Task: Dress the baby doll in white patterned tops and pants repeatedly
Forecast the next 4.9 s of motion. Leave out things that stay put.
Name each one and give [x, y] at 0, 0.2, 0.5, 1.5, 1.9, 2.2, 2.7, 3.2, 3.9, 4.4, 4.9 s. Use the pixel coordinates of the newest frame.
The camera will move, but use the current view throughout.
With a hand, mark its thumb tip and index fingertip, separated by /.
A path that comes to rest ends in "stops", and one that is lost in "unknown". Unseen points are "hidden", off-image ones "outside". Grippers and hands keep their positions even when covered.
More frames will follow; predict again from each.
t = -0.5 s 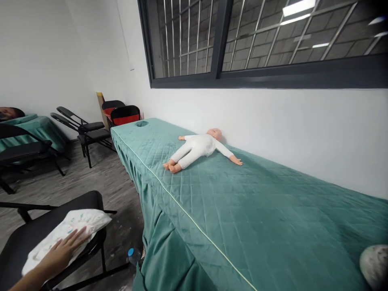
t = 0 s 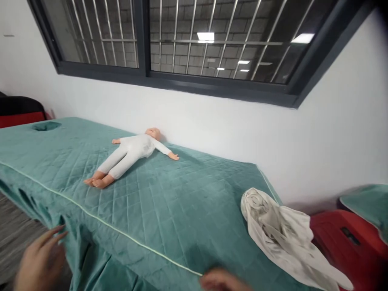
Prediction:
white patterned baby top: [288, 249] [288, 249] [265, 232] [203, 196] [203, 195] [206, 197] [216, 197] [205, 202] [196, 206] [196, 200] [197, 186]
white patterned baby pants: [270, 217] [270, 217] [266, 212] [203, 179] [256, 190] [267, 207] [287, 235] stops

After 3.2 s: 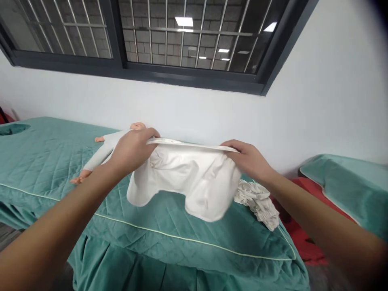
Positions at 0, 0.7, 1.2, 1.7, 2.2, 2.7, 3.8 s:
white patterned baby top: [185, 176] [184, 188] [185, 183] [186, 172] [186, 172] [184, 170] [185, 168]
left hand: [154, 142]/[158, 140] [177, 169]/[179, 167] [178, 165]/[176, 155] [178, 156]/[175, 150] [179, 160]/[174, 154] [144, 166]/[142, 162] [142, 158]/[139, 150]
right hand: [227, 151]/[220, 151] [192, 174]/[193, 166] [193, 170]/[201, 161] [192, 160]/[198, 154] [190, 162]/[196, 157] [181, 194]/[182, 183] [166, 166]/[165, 161]

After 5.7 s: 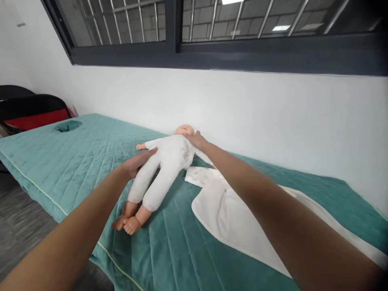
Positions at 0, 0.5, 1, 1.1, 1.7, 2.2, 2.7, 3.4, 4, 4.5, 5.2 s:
baby doll: [172, 154] [265, 200] [286, 218] [281, 215] [270, 220] [291, 230] [285, 235] [276, 229] [280, 215] [281, 216] [266, 214]
white patterned baby top: [236, 214] [236, 214] [236, 214] [236, 214] [227, 218] [232, 216] [230, 216] [232, 223] [228, 211] [229, 214] [240, 196]
left hand: [159, 149]/[164, 159] [265, 193]/[255, 191] [253, 205]/[247, 201] [239, 198]/[238, 195] [221, 188]/[221, 188] [210, 184]/[213, 183] [213, 183]/[215, 182] [234, 195]/[232, 194] [226, 187]/[215, 183] [235, 183]/[233, 187] [269, 173]/[267, 178]
right hand: [182, 133]/[196, 130] [276, 158]/[286, 154] unknown

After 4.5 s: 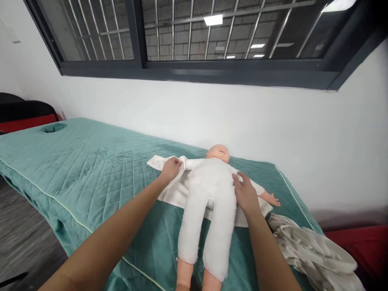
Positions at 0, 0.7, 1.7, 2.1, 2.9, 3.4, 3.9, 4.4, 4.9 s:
baby doll: [212, 184] [196, 180] [198, 182] [196, 182] [199, 173] [197, 177] [193, 171] [193, 175] [194, 184]
white patterned baby top: [177, 186] [183, 170] [186, 176] [185, 177] [184, 173] [235, 205] [235, 202] [237, 196] [215, 183]
left hand: [181, 161]/[180, 165] [198, 151]/[199, 154] [177, 202]/[178, 193] [167, 196]/[170, 192] unknown
right hand: [234, 174]/[236, 173] [216, 171]/[220, 166] [217, 176]/[220, 167] [215, 178]/[219, 167] [209, 179]/[207, 169] [240, 184]/[239, 189] [254, 183]/[254, 186] [261, 173]/[268, 179] [220, 188]/[216, 165]

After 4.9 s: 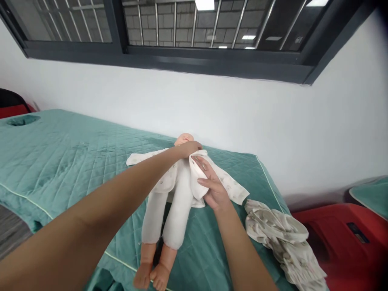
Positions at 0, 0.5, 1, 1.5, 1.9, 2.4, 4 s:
white patterned baby top: [198, 174] [188, 173] [185, 168] [177, 171] [171, 168] [170, 169] [192, 172]
left hand: [202, 153]/[200, 155] [194, 165]/[205, 155] [185, 140]/[188, 141] [160, 159]/[163, 157] [150, 197]/[153, 182] [144, 192]/[144, 194] unknown
right hand: [199, 179]/[197, 157] [193, 184]/[189, 166] [193, 182]/[191, 166] [197, 170]/[195, 163] [181, 188]/[183, 169] [186, 202]/[187, 188] [195, 173]/[194, 177]

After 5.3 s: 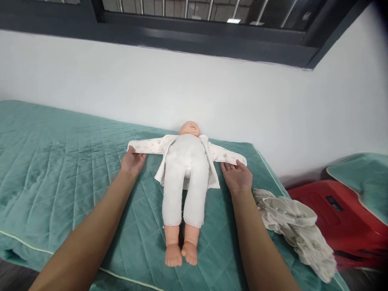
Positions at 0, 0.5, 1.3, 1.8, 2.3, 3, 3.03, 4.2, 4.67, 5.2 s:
white patterned baby pants: [296, 226] [296, 226] [233, 222] [188, 208] [181, 206] [187, 238] [186, 239] [180, 255] [167, 242] [153, 259]
left hand: [132, 144]/[138, 140] [132, 169]/[129, 160] outside/[251, 251] unknown
right hand: [235, 161]/[236, 158] [252, 213]/[255, 197] outside/[241, 243] unknown

